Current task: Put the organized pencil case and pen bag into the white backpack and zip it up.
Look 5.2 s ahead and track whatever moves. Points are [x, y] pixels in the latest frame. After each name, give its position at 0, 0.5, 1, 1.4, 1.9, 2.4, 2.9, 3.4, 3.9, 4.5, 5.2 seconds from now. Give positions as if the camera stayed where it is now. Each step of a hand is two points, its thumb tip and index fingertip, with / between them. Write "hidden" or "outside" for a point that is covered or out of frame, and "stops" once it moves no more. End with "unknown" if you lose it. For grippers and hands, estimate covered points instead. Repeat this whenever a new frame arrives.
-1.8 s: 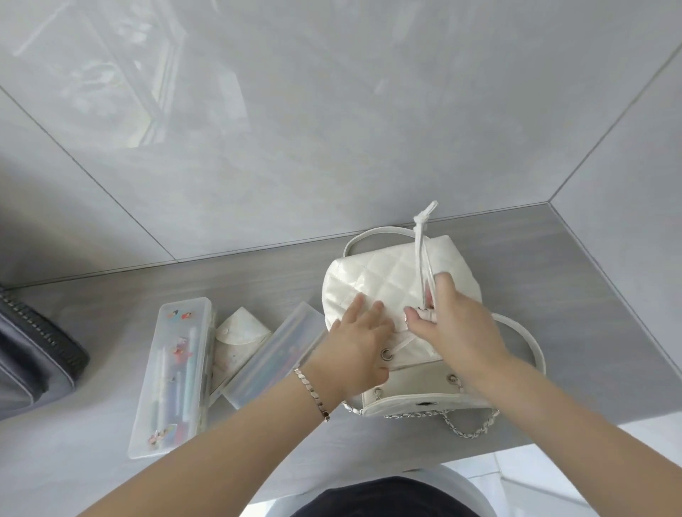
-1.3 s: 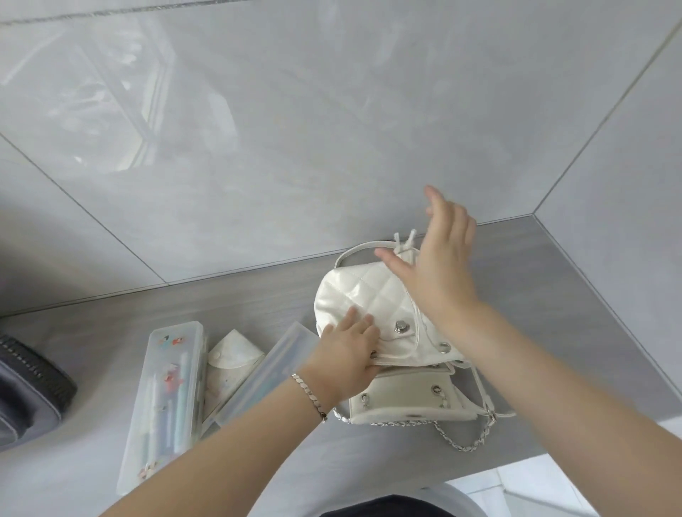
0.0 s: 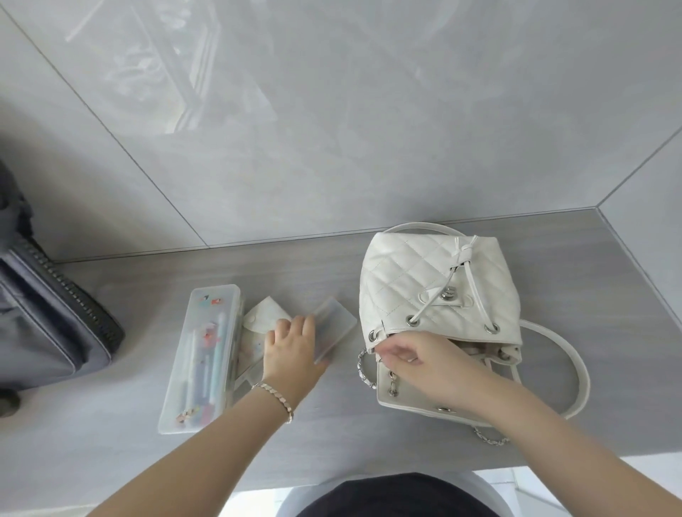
white quilted backpack: [440, 314] [443, 319] [443, 319] [443, 319] [443, 319] [443, 319] [441, 323] [432, 319] [415, 347] [404, 329] [422, 330]
plain frosted pencil case: [304, 343] [329, 306] [342, 312] [337, 305] [331, 301] [332, 303] [439, 299] [453, 272] [417, 314] [378, 296] hidden
left hand: [331, 352]/[310, 319] [331, 260]/[286, 241] [356, 270]/[306, 228] [347, 262]/[294, 228] [354, 259]/[289, 218] [364, 267]/[291, 217] [385, 372]/[402, 304] [390, 256]/[394, 253] [360, 282]/[349, 296] [319, 275]/[347, 260] [347, 311]/[395, 252]
right hand: [380, 355]/[365, 350] [360, 320]/[352, 322] [352, 297]/[324, 288] [353, 290]/[320, 301] [331, 335]/[335, 292] [346, 333]/[338, 303] [429, 313]/[430, 289] [446, 304]/[446, 275] [437, 330]/[431, 310] [421, 306]/[404, 275] [397, 301]/[375, 283]

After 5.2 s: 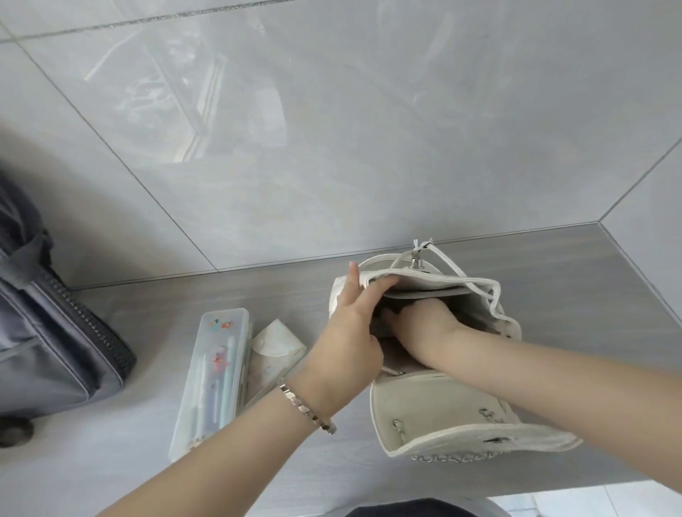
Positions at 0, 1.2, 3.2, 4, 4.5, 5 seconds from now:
white quilted backpack: [428, 352] [406, 349] [416, 367] [406, 370] [405, 371] [400, 368]
clear pencil case with stickers: [212, 382] [280, 332] [376, 333] [362, 332] [411, 321] [400, 317]
left hand: [354, 334]/[399, 275] [308, 307]/[256, 253] [362, 353]/[369, 286] [320, 349]/[363, 295] [324, 359]/[359, 296] [325, 354]/[358, 295]
right hand: [403, 321]/[381, 303] [365, 259]/[355, 299] [411, 372]/[389, 314] [389, 322]/[380, 310] [342, 336]/[335, 298] [346, 338]/[333, 330]

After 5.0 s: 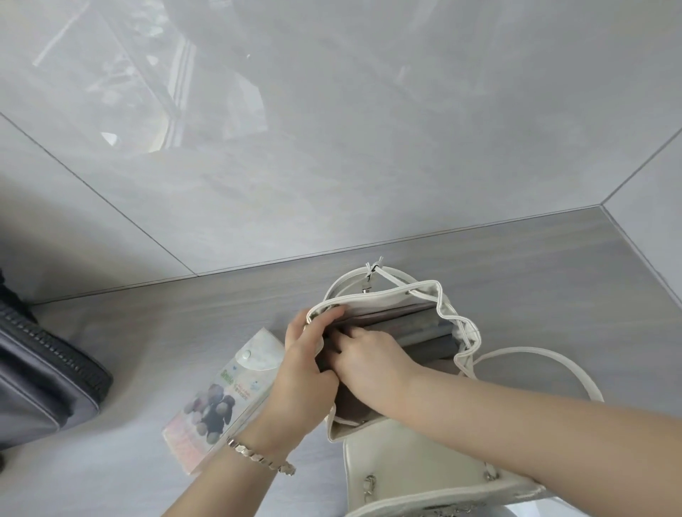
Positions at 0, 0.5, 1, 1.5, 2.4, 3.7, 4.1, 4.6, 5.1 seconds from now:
white quilted backpack: [399, 389] [397, 385] [405, 380] [423, 376] [425, 386] [417, 393] [419, 391] [415, 393] [412, 400]
clear pencil case with stickers: [396, 329] [373, 343] [373, 343] hidden hidden hidden hidden hidden hidden
printed pen pouch with white flap: [224, 401] [224, 401] [236, 381] [353, 379] [399, 365] [381, 373] [377, 379] [379, 380] [390, 374]
left hand: [316, 373]/[349, 307] [300, 369]/[307, 329] [267, 363]/[235, 310] [398, 368]/[407, 297] [424, 364]/[442, 311] [335, 386]/[321, 338] [344, 413]/[331, 406] [319, 380]/[303, 399] [320, 344]/[317, 347]
right hand: [338, 353]/[324, 342] [400, 318]/[380, 313] [445, 309]/[422, 301] [456, 299]/[448, 281] [462, 311]/[458, 302] [362, 397]/[352, 317] [368, 404]/[353, 318] [364, 403]/[342, 322] [339, 391]/[335, 331]

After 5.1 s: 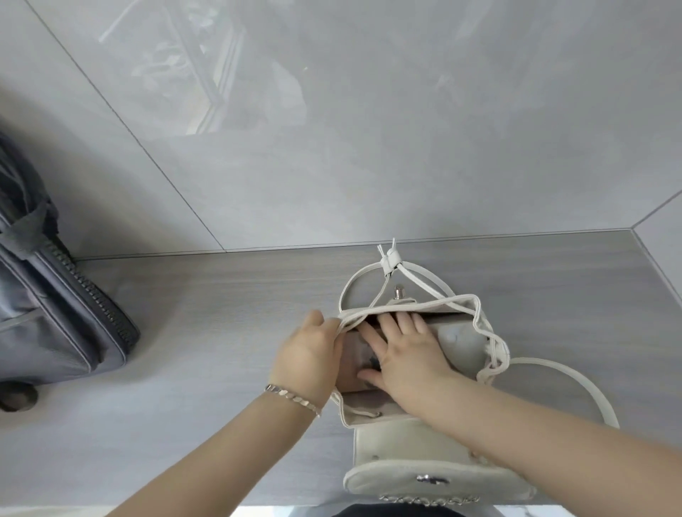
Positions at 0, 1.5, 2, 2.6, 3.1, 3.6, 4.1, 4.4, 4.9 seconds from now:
white quilted backpack: [420, 386] [403, 339] [411, 350] [421, 357] [415, 357] [410, 354] [406, 353] [405, 352] [397, 344]
left hand: [339, 323]/[334, 327] [354, 379]/[348, 340] unknown
right hand: [350, 370]/[352, 315] [400, 328]/[411, 359] [415, 355]/[412, 384] [438, 357]/[431, 396] [407, 376]/[393, 378] [403, 359]/[396, 386] [403, 388]/[423, 417] [401, 391]/[424, 410] [415, 374]/[427, 365]

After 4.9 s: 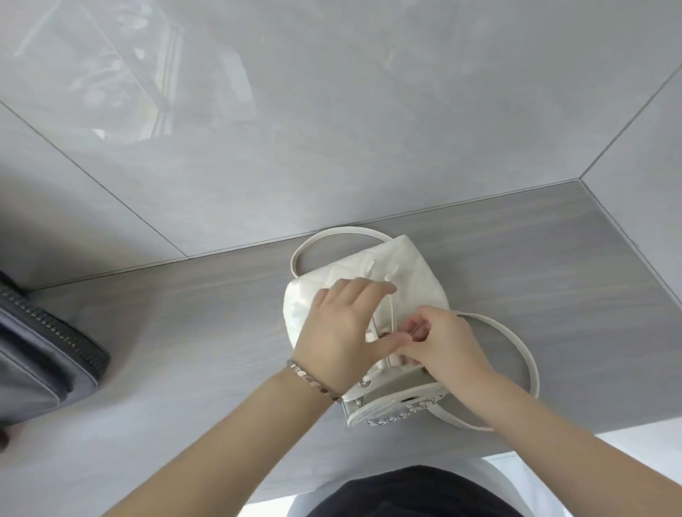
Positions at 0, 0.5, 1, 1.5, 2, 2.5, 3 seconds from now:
left hand: [400, 339]/[388, 301] [382, 327]/[383, 333] [382, 334]/[384, 325] [384, 322]/[371, 308] [378, 319]/[355, 304] [380, 342]/[344, 307] [357, 342]/[343, 354]
right hand: [389, 348]/[399, 337] [396, 386]/[401, 383] [373, 330]/[376, 323] [384, 319]/[395, 314] [387, 343]/[393, 349] [425, 317]/[434, 315] [438, 414]/[446, 331]

